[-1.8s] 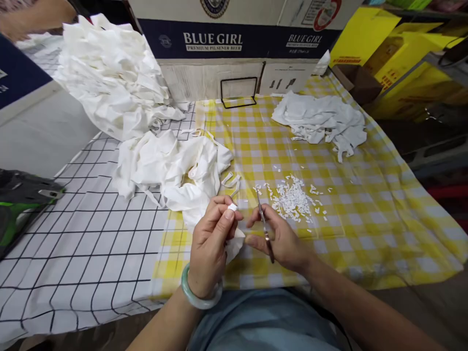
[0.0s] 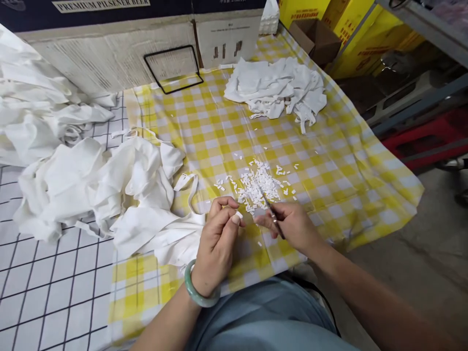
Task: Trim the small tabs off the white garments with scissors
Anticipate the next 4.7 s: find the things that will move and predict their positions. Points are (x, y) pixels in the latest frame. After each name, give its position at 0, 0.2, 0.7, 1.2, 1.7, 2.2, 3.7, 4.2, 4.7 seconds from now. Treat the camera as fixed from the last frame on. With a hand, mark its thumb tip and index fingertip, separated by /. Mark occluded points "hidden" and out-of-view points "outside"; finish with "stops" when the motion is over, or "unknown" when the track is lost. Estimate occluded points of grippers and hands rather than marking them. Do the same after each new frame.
metal scissors: (271, 212) (275, 189) (184, 188) (218, 215) (190, 196) (211, 229) (253, 222) (187, 256) outside
white strappy garment: (167, 236) (150, 238) (120, 268) (91, 285) (127, 252) (115, 265) (164, 246) (167, 242) outside
left hand: (239, 212)/(246, 227) (215, 222)/(223, 242) (91, 273)/(62, 286) (146, 271)/(171, 270) (140, 278)/(161, 282) (162, 235)/(179, 239) (242, 218)/(246, 233) (164, 280)/(160, 254) (228, 119)/(237, 82)
right hand: (253, 219)/(271, 226) (251, 202)/(259, 197) (190, 192)/(187, 190) (182, 256)/(190, 243) (165, 224)/(168, 212) (184, 256)/(198, 238) (245, 232)/(268, 237) (194, 271)/(183, 262) outside

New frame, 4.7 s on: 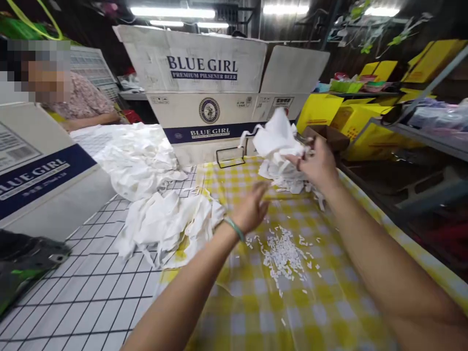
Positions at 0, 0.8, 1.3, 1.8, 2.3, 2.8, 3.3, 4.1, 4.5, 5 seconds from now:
metal scissors: (307, 146) outside (213, 238) (208, 248) (217, 273) (195, 289) (227, 244) (240, 271) (246, 267) (240, 283)
white strappy garment: (276, 137) (282, 170) stops
white strappy garment: hidden (199, 267) (188, 276) (170, 287) (157, 289) (175, 314) (188, 287) (174, 309) (202, 294) (184, 307)
left hand: (266, 198)/(273, 182) (200, 254)/(203, 253) (201, 305)/(211, 299) (206, 268)/(220, 268) (192, 261)/(207, 256) (213, 334)/(227, 340) (185, 310)/(200, 312) (209, 271)/(222, 285) (211, 267)/(221, 277) (216, 269)/(227, 280)
right hand: (287, 155)/(305, 146) (187, 332)/(185, 341) (220, 243)/(214, 242) (212, 257)/(203, 258) (210, 285)/(209, 279) (205, 294)/(197, 296) (208, 259)/(217, 250) (221, 292)/(227, 275) (230, 276)/(236, 274) (218, 300)/(229, 297)

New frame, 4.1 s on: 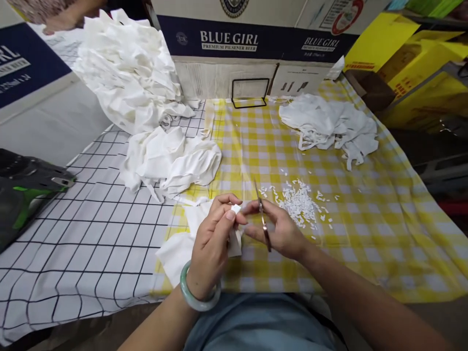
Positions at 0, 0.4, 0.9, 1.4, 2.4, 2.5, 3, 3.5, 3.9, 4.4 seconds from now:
metal scissors: (262, 214) (266, 212) (260, 225) (261, 229) (274, 225) (283, 225) (300, 221) (226, 195) (232, 169) (241, 207)
white strappy garment: (194, 239) (219, 231) (200, 241) (201, 238) (209, 235) (212, 231) (207, 238) (219, 237) (225, 233) (225, 248)
left hand: (231, 210)/(245, 225) (232, 207)/(241, 217) (238, 209)/(250, 221) (247, 218)/(254, 236) (270, 215)/(275, 229) (281, 213)/(285, 227) (255, 232)/(260, 234) (207, 193)/(212, 197) (194, 227)/(198, 240) (210, 209)/(221, 218)
right hand: (241, 231)/(246, 217) (249, 217)/(254, 216) (238, 236)/(246, 235) (250, 250)/(271, 244) (264, 239)/(286, 243) (273, 236)/(293, 243) (281, 235)/(280, 226) (213, 201)/(217, 196) (208, 196)/(218, 195) (220, 225)/(239, 221)

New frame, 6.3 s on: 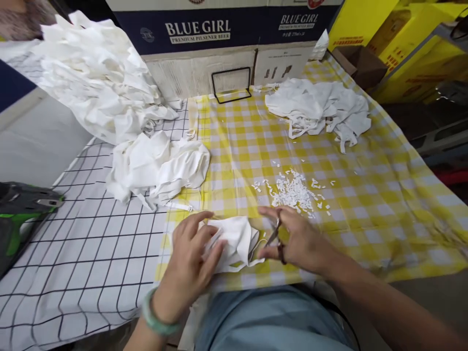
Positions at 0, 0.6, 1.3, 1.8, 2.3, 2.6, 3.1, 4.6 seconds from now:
metal scissors: (275, 234) (361, 44) (258, 167) (220, 176) (243, 198) (237, 218) (245, 199) (253, 223)
white strappy garment: (228, 242) (284, 66) (280, 98) stops
white strappy garment: hidden hidden (175, 160) (171, 181) (170, 195) (183, 194) (185, 192) (193, 193)
left hand: (222, 242)/(221, 232) (289, 94)/(281, 71) (187, 177)/(190, 171) (187, 216)/(201, 225) (205, 212)/(218, 224) (229, 219)/(235, 237) (226, 213)/(240, 222) (236, 219)/(245, 228)
right hand: (256, 251)/(256, 214) (323, 79)/(331, 77) (243, 167)/(245, 181) (195, 197)/(214, 192) (220, 222)/(233, 224) (231, 234)/(232, 240) (221, 221)/(232, 210) (246, 240)/(270, 234)

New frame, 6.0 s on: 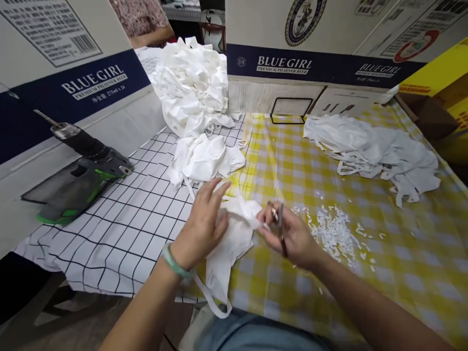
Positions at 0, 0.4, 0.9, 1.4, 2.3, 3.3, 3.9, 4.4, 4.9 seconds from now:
metal scissors: (279, 224) (300, 239) (261, 207) (282, 222) (292, 204) (289, 250) (287, 251) (300, 252) (349, 251)
white strappy garment: (233, 234) (240, 248) (239, 248) (241, 256) (264, 252) (274, 266) (278, 273) (266, 253) (287, 263)
left hand: (222, 213)/(233, 193) (229, 229)/(237, 223) (246, 210)/(248, 211) (239, 220)/(230, 229) (249, 235)/(248, 241) (273, 238)/(280, 256) (277, 242)/(284, 256) (292, 243)/(302, 258) (296, 237)/(298, 257)
right hand: (258, 229)/(268, 223) (278, 249)/(288, 246) (257, 221)/(262, 211) (255, 231)/(267, 219) (274, 229)/(277, 223) (274, 270)/(299, 267) (274, 268)/(300, 268) (287, 266)/(314, 274) (325, 259)/(323, 258)

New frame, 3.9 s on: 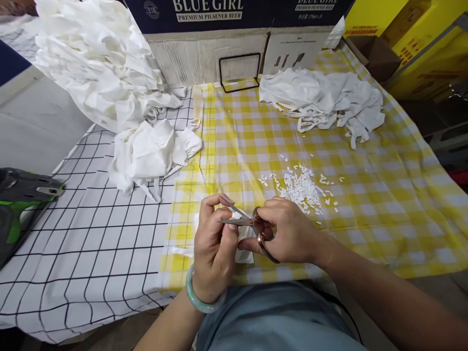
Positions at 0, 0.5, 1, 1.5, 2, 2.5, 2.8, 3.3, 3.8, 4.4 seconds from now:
metal scissors: (252, 222) (265, 219) (309, 203) (250, 235) (376, 74) (210, 147) (226, 148) (249, 188) (241, 179) (218, 155)
white strappy garment: (240, 249) (226, 233) (249, 235) (227, 237) (314, 81) (293, 89) stops
white strappy garment: hidden hidden hidden hidden hidden (197, 175) (192, 181) (192, 195) (195, 200) (198, 201)
left hand: (231, 219)/(241, 231) (249, 215)/(259, 226) (251, 208)/(255, 227) (217, 238)/(229, 205) (241, 137)/(238, 119) (204, 205)/(215, 197) (219, 208)/(229, 205) (211, 207)/(224, 206) (194, 229)/(213, 220) (210, 235)/(222, 244)
right hand: (240, 244)/(266, 235) (252, 237)/(280, 235) (287, 219)/(289, 217) (243, 244)/(246, 231) (338, 86)/(358, 83) (214, 159)/(213, 148) (221, 161)/(227, 152) (227, 212)/(238, 190) (222, 205)/(234, 189) (200, 193)/(215, 179)

